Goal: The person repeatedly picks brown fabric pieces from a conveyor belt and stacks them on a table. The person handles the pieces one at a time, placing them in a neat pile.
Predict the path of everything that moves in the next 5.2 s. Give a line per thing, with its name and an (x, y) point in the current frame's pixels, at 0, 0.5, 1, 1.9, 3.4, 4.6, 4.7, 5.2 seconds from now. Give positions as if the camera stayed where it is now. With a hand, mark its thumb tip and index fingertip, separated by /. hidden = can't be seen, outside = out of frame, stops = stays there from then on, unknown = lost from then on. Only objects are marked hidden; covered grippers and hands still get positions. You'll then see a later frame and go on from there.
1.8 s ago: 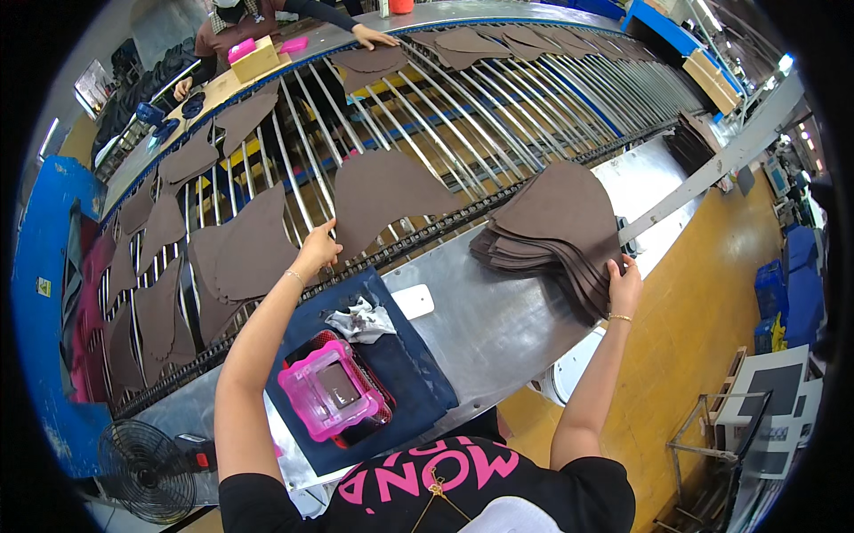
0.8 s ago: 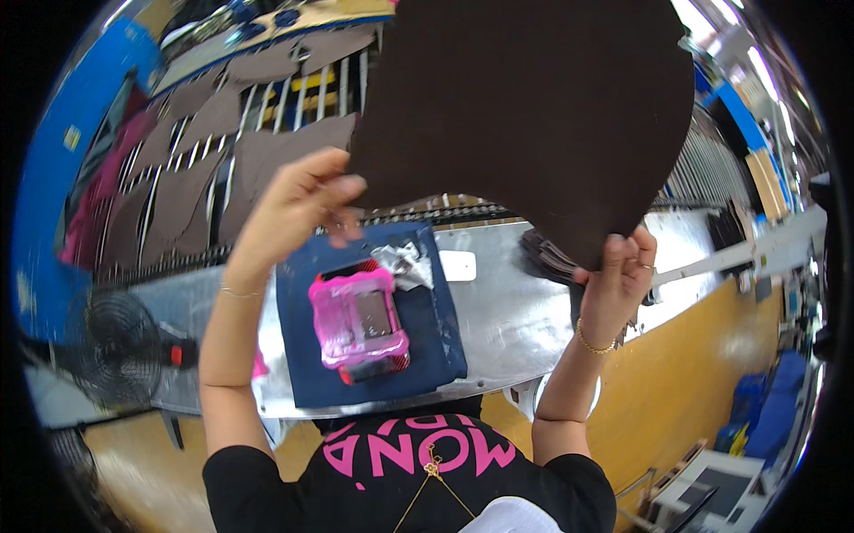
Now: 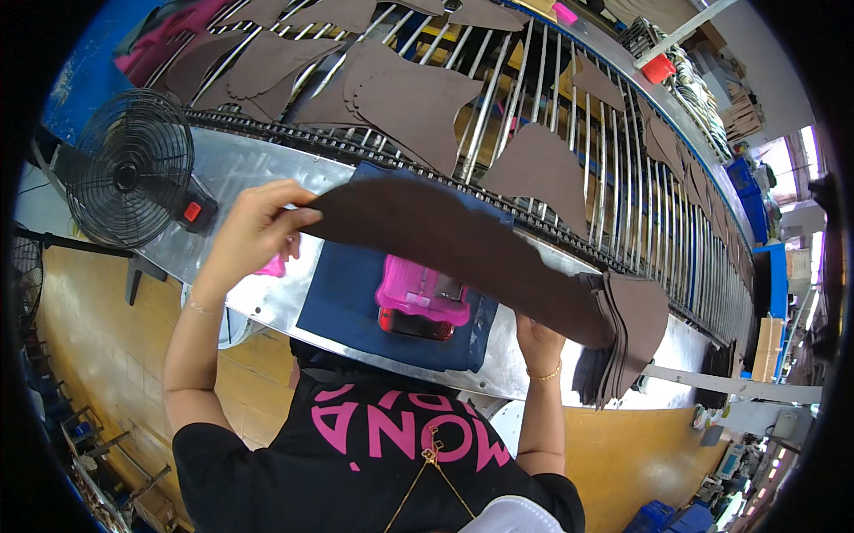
brown fabric piece: (454, 240) (601, 350) (605, 156) (449, 148) stops
brown fabric piece: (640, 317) (640, 317) (640, 317) (640, 317) (468, 132) (558, 185) (529, 152) (520, 136)
left hand: (311, 216)/(313, 215) (481, 287)/(485, 283) (486, 93)/(479, 54) (377, 138)/(380, 104) (266, 161)/(268, 156) (634, 119)/(654, 119) (636, 94)/(672, 83) (406, 83)/(424, 23)
right hand: (510, 301)/(516, 291) (597, 387)/(601, 383) (608, 219)/(615, 209) (643, 340)/(654, 350) (472, 276)/(479, 266) (583, 233)/(586, 225) (558, 188)/(556, 185) (539, 174)/(540, 178)

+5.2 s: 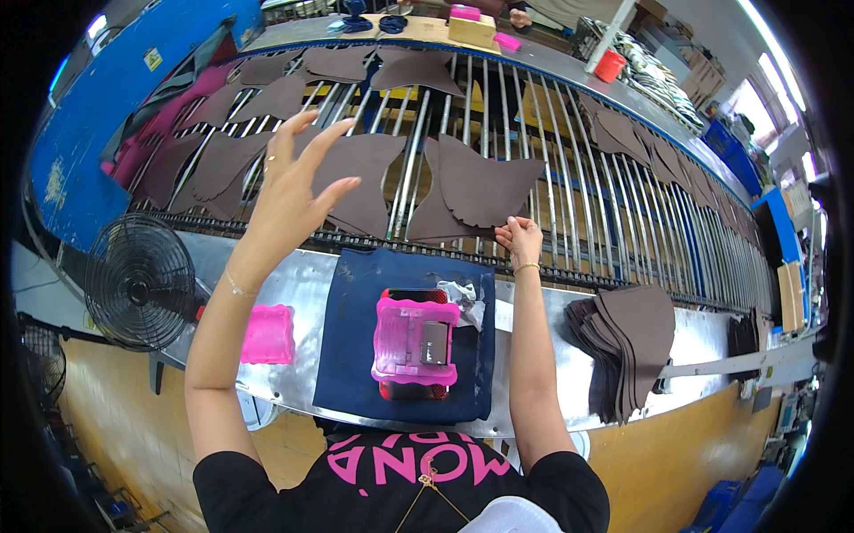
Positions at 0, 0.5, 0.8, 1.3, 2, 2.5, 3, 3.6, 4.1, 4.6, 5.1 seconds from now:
brown fabric piece: (483, 184) (456, 182) stops
brown fabric piece: (639, 326) (639, 326) (644, 320) (623, 213) (401, 207) (534, 358) (536, 218) (343, 73) (352, 95) (334, 96) (334, 96)
left hand: (350, 181)/(348, 123) (369, 219)/(370, 173) (391, 234)/(398, 190) (426, 266)/(419, 200) (230, 288)/(233, 283) (400, 329)/(402, 323) (353, 282)/(348, 249) (294, 271)/(287, 248) (301, 274)/(296, 253) (284, 266)/(283, 249) (280, 260)/(279, 238)
right hand: (512, 215)/(514, 218) (645, 346)/(655, 353) (643, 371)/(657, 376) (659, 315)/(666, 308) (449, 326)/(451, 316) (564, 371)/(568, 364) (610, 259)/(613, 243) (393, 94)/(393, 90) (401, 96)/(408, 95) (543, 201)/(552, 190) (637, 366)/(651, 380)

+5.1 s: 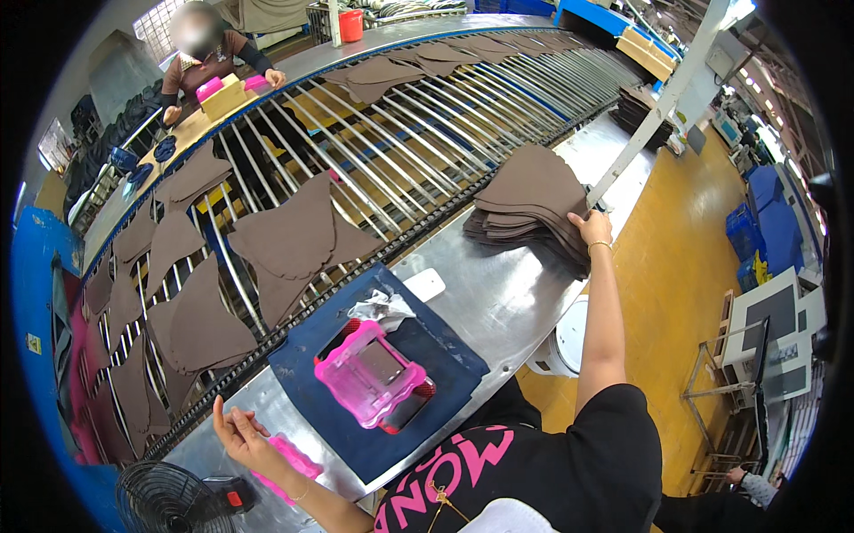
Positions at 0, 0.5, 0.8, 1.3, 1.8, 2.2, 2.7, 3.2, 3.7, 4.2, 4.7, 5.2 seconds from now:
brown fabric piece: (536, 184) (520, 155) (330, 176) (237, 312) (402, 332) (546, 224) (307, 194) (296, 236) (281, 255) stops
brown fabric piece: hidden hidden (523, 200) (523, 200) (523, 200) (523, 200) (523, 200) (523, 200) (534, 187) (359, 167) (281, 289) (445, 278)
left hand: (233, 411)/(218, 397) (246, 385)/(230, 368) (282, 342)/(248, 316) (212, 465)/(208, 462) (316, 395)/(310, 389) (437, 315)/(427, 298) (277, 236)/(273, 225) (287, 269)/(264, 276) (272, 281)/(253, 276) (281, 317)/(285, 303) (211, 473)/(204, 462) (323, 387)/(319, 375)
right hand: (568, 217)/(591, 216) (573, 178)/(571, 170) (462, 205)/(457, 200) (369, 359)/(361, 352) (467, 306)/(461, 301) (592, 217)/(588, 220) (580, 209)/(587, 202) (577, 224)/(591, 224) (591, 210)/(592, 205) (491, 224)/(491, 206) (387, 349)/(379, 345) (494, 291)/(491, 287)

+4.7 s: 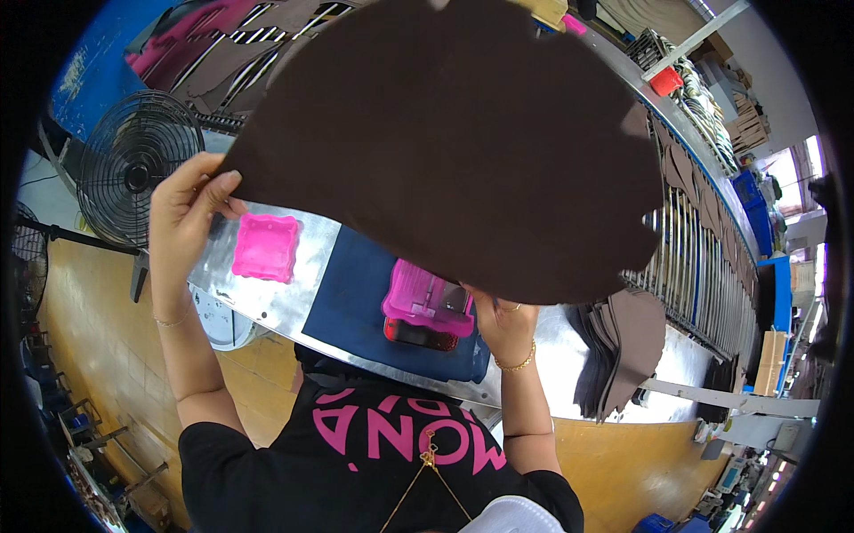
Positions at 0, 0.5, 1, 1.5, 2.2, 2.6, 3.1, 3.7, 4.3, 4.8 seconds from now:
brown fabric piece: (460, 153) (557, 300) (645, 260) (587, 191) (562, 187) stops
brown fabric piece: (638, 333) (638, 333) (638, 333) (638, 333) (638, 333) (662, 335) (696, 259) (467, 151) (543, 305) (626, 337)
left hand: (233, 179)/(239, 165) (402, 245)/(413, 236) (490, 249)/(492, 240) (357, 205)/(361, 184) (407, 201)/(417, 179) (366, 208)/(375, 185) (417, 214)/(426, 182) (235, 169)/(241, 154) (398, 252)/(403, 240) (519, 269)/(521, 261)
right hand: (469, 284)/(472, 276) (550, 345)/(553, 341) (660, 328)/(663, 317) (626, 236)/(629, 229) (615, 384)/(623, 394) (621, 389)/(633, 392) (661, 335)/(663, 324) (466, 273)/(475, 263) (542, 334)/(545, 330) (616, 385)/(616, 382)

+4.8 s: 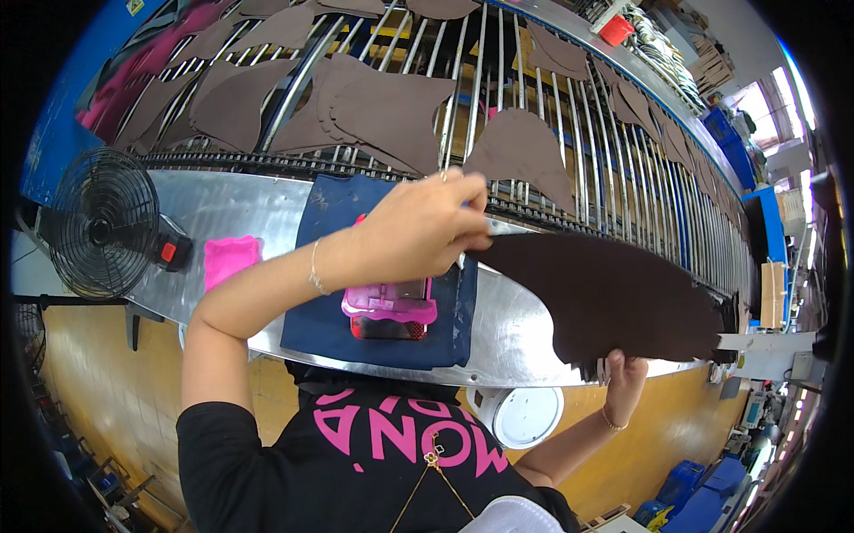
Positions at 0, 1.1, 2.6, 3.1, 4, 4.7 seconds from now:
brown fabric piece: (607, 296) (443, 146) stops
brown fabric piece: (626, 283) (626, 283) (500, 117) (372, 151) (578, 322) (562, 125)
left hand: (473, 244)/(474, 236) (304, 177)/(295, 142) (327, 197)/(334, 180) (204, 199)/(207, 194) (444, 274)/(446, 269) (578, 22)/(587, 0)
right hand: (610, 346)/(609, 343) (589, 218)/(589, 218) (548, 240)/(561, 221) (431, 260)/(433, 243) (593, 358)/(595, 359) (589, 185)/(580, 190)

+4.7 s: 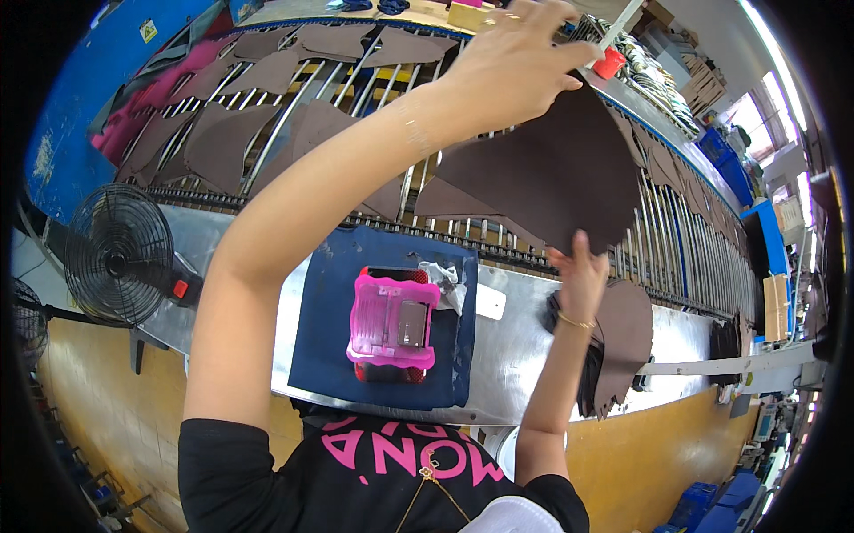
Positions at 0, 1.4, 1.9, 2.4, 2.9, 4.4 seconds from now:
brown fabric piece: (554, 173) (475, 162) stops
brown fabric piece: (624, 326) (621, 329) (625, 241) (311, 189) (356, 238) (323, 43)
left hand: (561, 79)/(569, 55) (323, 225)/(315, 177) (356, 247)/(346, 183) (217, 237)/(225, 221) (241, 276)/(241, 275) (275, 242)/(271, 219)
right hand: (580, 231)/(573, 235) (611, 370)/(629, 382) (634, 319)/(644, 303) (429, 294)/(438, 277) (456, 319)/(458, 311) (381, 67)/(387, 61)

